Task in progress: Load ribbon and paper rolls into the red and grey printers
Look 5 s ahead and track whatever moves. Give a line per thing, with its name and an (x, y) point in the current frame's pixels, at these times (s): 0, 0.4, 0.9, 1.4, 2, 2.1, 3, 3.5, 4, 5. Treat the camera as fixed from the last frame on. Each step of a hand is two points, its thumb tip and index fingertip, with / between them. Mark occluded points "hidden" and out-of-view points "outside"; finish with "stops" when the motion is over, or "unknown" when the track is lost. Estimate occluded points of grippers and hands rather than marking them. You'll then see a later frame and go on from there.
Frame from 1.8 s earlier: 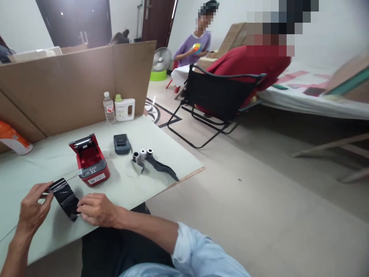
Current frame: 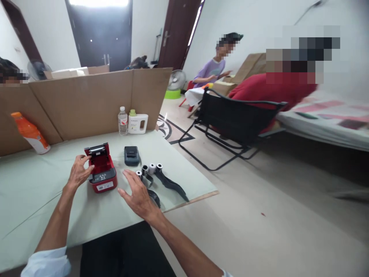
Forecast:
red and black printer: (102, 170) (103, 170) (101, 172) (100, 173) (103, 166) (104, 165) (107, 164) (106, 164) (109, 163) (96, 163)
white paper roll with black tail: (152, 168) (152, 168) (152, 168) (152, 168) (152, 168) (152, 168) (152, 168) (153, 164) (158, 153) (99, 171)
left hand: (93, 165)/(92, 157) (96, 163)/(96, 154) (94, 165)/(94, 157) (92, 168)/(90, 159) (109, 177)/(108, 171) (112, 180)/(110, 172) (110, 178)/(108, 168) (110, 178)/(108, 168) (116, 173)/(115, 164) (96, 177)/(98, 168)
right hand: (121, 187)/(121, 170) (117, 191)/(120, 171) (111, 190)/(112, 171) (117, 181)/(115, 167) (163, 172)/(164, 168) (164, 176)/(165, 172) (163, 167)/(163, 162) (152, 166)/(154, 164) (154, 157)/(156, 158) (110, 184)/(109, 175)

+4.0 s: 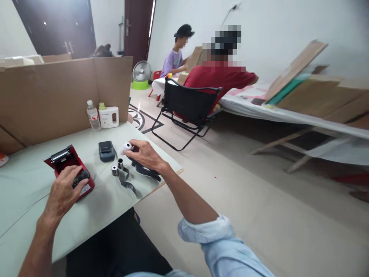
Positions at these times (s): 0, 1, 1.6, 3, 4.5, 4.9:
red and black printer: (74, 170) (45, 179) stops
white paper roll with black tail: (128, 148) (68, 180) (80, 191) (80, 206) (83, 204) (81, 191)
left hand: (87, 178)/(85, 168) (64, 187)/(65, 177) (77, 200)/(79, 184) (78, 213)/(86, 185) (77, 212)/(87, 184) (76, 199)/(78, 188)
right hand: (124, 153)/(126, 153) (79, 193)/(80, 181) (82, 184)/(76, 189) (78, 202)/(81, 203) (82, 202)/(84, 203) (79, 189)/(81, 188)

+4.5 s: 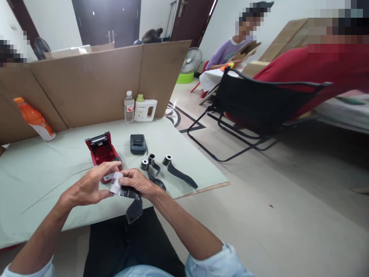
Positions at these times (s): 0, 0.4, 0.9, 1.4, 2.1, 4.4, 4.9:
red and black printer: (103, 152) (103, 152) (103, 152) (103, 152) (106, 159) (65, 165) (65, 165)
white paper roll with black tail: (116, 183) (115, 171) (105, 157) (106, 158) (105, 159) hidden hidden
left hand: (112, 188)/(125, 166) (112, 176)/(115, 168) (100, 157)/(104, 153) (102, 157)/(105, 154) (94, 154)/(91, 144) (56, 178)/(49, 161) (128, 155)/(126, 144)
right hand: (119, 180)/(117, 182) (116, 169)/(115, 169) (111, 174)/(111, 163) (111, 175)/(110, 170) (113, 180)/(111, 176) (87, 184)/(87, 166) (138, 139)/(144, 136)

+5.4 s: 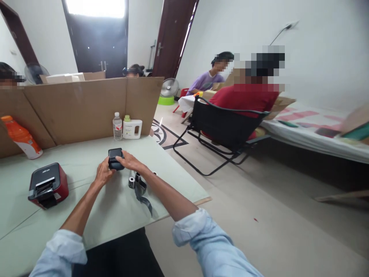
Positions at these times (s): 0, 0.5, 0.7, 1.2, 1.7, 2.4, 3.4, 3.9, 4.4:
small grey printer: (116, 158) (98, 177) (98, 176) (99, 177) stops
left hand: (114, 171)/(113, 158) (95, 188)/(89, 174) (95, 186)/(88, 170) (97, 187)/(93, 174) (93, 182)/(93, 178) (90, 179)/(95, 177) (91, 180)/(94, 175) (92, 177)/(94, 176) (93, 178)/(95, 167)
right hand: (115, 157)/(118, 156) (99, 188)/(103, 171) (98, 196)/(102, 178) (104, 189)/(106, 174) (106, 190)/(106, 175) (106, 189)/(103, 179) stops

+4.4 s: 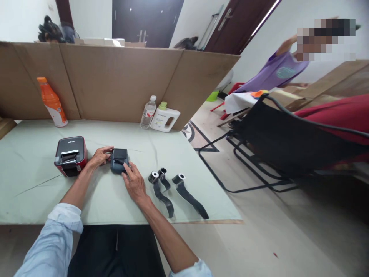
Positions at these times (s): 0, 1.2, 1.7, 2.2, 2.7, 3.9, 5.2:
small grey printer: (119, 161) (119, 159) (119, 159) (119, 159) (119, 159) (119, 155) (122, 153)
slim dark paper roll: hidden hidden hidden hidden hidden (119, 152) (121, 141)
left hand: (111, 157)/(113, 147) (112, 157)/(114, 146) (111, 157)/(113, 145) (112, 157)/(114, 145) (113, 154)/(116, 146) (114, 145)/(113, 144) (122, 138)/(123, 139)
right hand: (124, 173)/(122, 164) (124, 172)/(121, 162) (123, 172)/(121, 162) (124, 171)/(122, 161) (124, 171)/(121, 161) (125, 170)/(121, 160) (124, 167)/(123, 156)

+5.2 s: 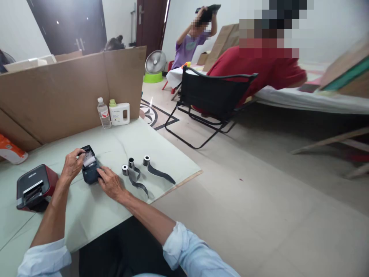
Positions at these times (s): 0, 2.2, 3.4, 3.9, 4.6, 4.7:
thin black ribbon roll: (131, 163) (131, 156) (91, 169) stops
slim dark paper roll: (85, 157) (138, 158) stops
left hand: (84, 154)/(86, 155) (129, 158)/(130, 155) (84, 172)/(87, 166) (84, 172)/(88, 165) (84, 172)/(90, 166) (85, 172)/(91, 167)

